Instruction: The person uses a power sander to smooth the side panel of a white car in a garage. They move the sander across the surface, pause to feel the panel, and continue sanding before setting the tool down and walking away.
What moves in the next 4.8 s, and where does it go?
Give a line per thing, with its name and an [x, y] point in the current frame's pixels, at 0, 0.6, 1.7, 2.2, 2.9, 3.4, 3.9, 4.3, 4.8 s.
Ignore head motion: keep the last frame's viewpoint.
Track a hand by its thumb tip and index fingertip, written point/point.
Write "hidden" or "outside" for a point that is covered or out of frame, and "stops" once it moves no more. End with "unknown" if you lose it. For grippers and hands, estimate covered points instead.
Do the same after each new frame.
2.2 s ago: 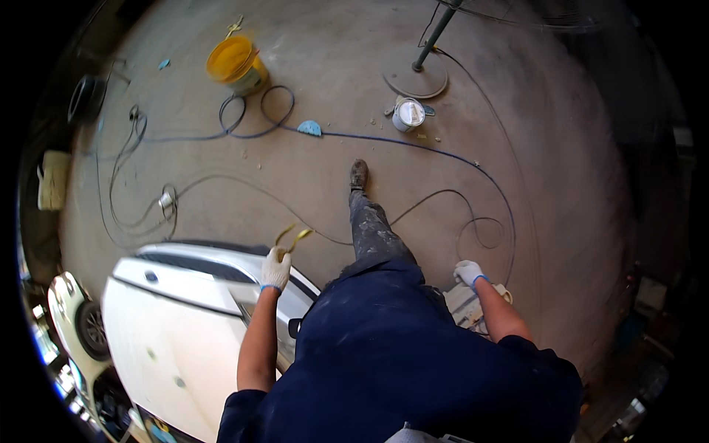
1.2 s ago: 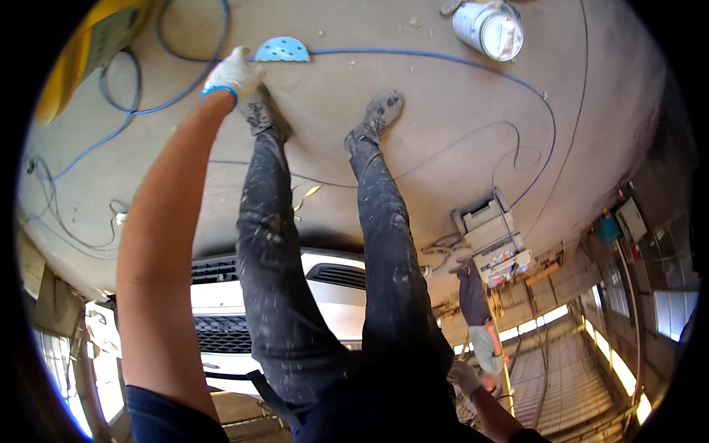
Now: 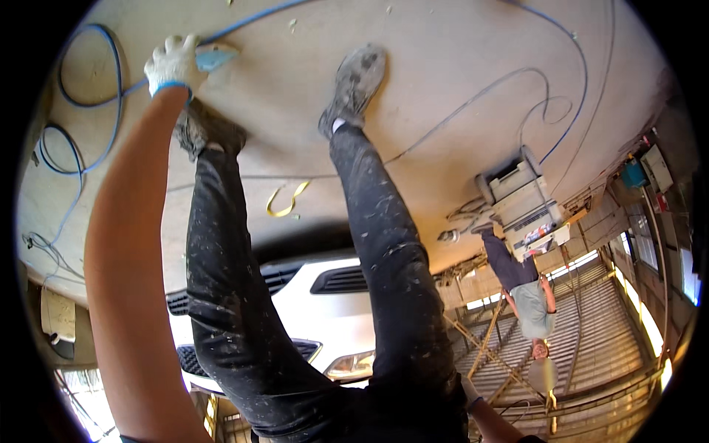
light blue perforated sanding disc: [214, 56] [77, 278] [535, 376] [560, 365] [550, 360] [549, 357] [555, 380] [557, 378] [550, 358]
left hand: [197, 67]/[196, 40] [85, 274]/[80, 271] [543, 378]/[549, 371] [581, 369]/[566, 361] [566, 362]/[552, 356] [567, 355]/[554, 352] [578, 375]/[558, 372] [578, 375]/[559, 372] [570, 354]/[558, 348]
right hand: [450, 380]/[442, 380] [417, 367]/[410, 360] [405, 366]/[404, 358] [513, 396]/[521, 382] [474, 374]/[473, 373] [449, 373]/[449, 375] [481, 339]/[481, 339] [481, 362]/[481, 359] [418, 328]/[416, 328]

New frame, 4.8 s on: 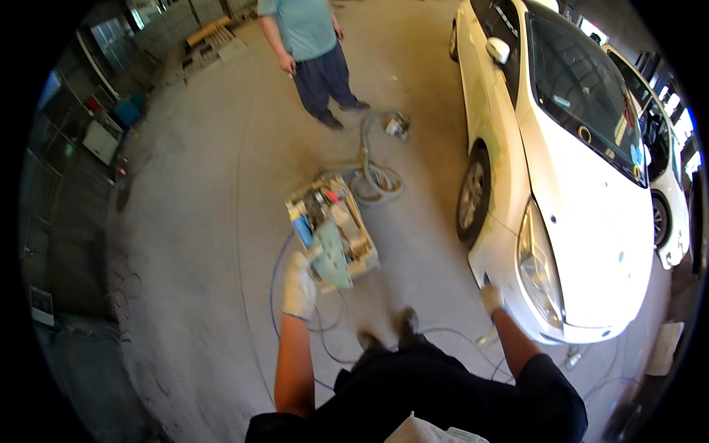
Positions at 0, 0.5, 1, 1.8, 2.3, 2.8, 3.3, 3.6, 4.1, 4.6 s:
light blue perforated sanding disc: [331, 255] [297, 350] [306, 361] [326, 346] [366, 320] [392, 299] [420, 268] [420, 232] [423, 169] [429, 118]
left hand: [285, 261]/[310, 258] [289, 345]/[291, 346] [292, 355]/[294, 356] [319, 341]/[319, 335] [356, 319]/[352, 310] [386, 308]/[385, 312] [418, 282]/[410, 279] [423, 248]/[411, 242] [432, 177]/[416, 177] [422, 125]/[422, 130]
right hand: [459, 297]/[460, 298] [435, 354]/[436, 356] [431, 350]/[430, 353] [402, 332]/[403, 334] [371, 316]/[366, 316] [404, 300]/[398, 300] [423, 269]/[420, 260] [422, 231]/[419, 228] [426, 161]/[423, 163] [432, 111]/[435, 108]

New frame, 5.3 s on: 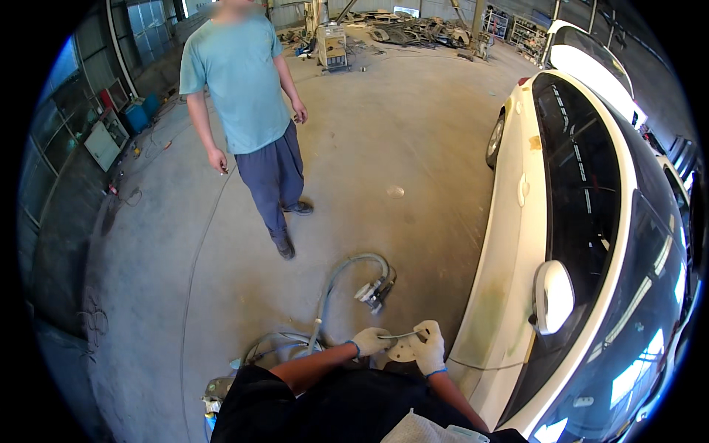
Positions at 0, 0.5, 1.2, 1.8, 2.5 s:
light blue perforated sanding disc: [402, 343] [413, 253] [433, 212] [434, 170] [427, 174]
left hand: [394, 341]/[390, 344] [421, 268]/[413, 265] [433, 219]/[429, 221] [429, 181]/[430, 185] [423, 183]/[421, 190]
right hand: [413, 333]/[418, 327] [422, 242]/[428, 243] [438, 198]/[434, 199] [440, 147]/[427, 146] [433, 163]/[429, 149]

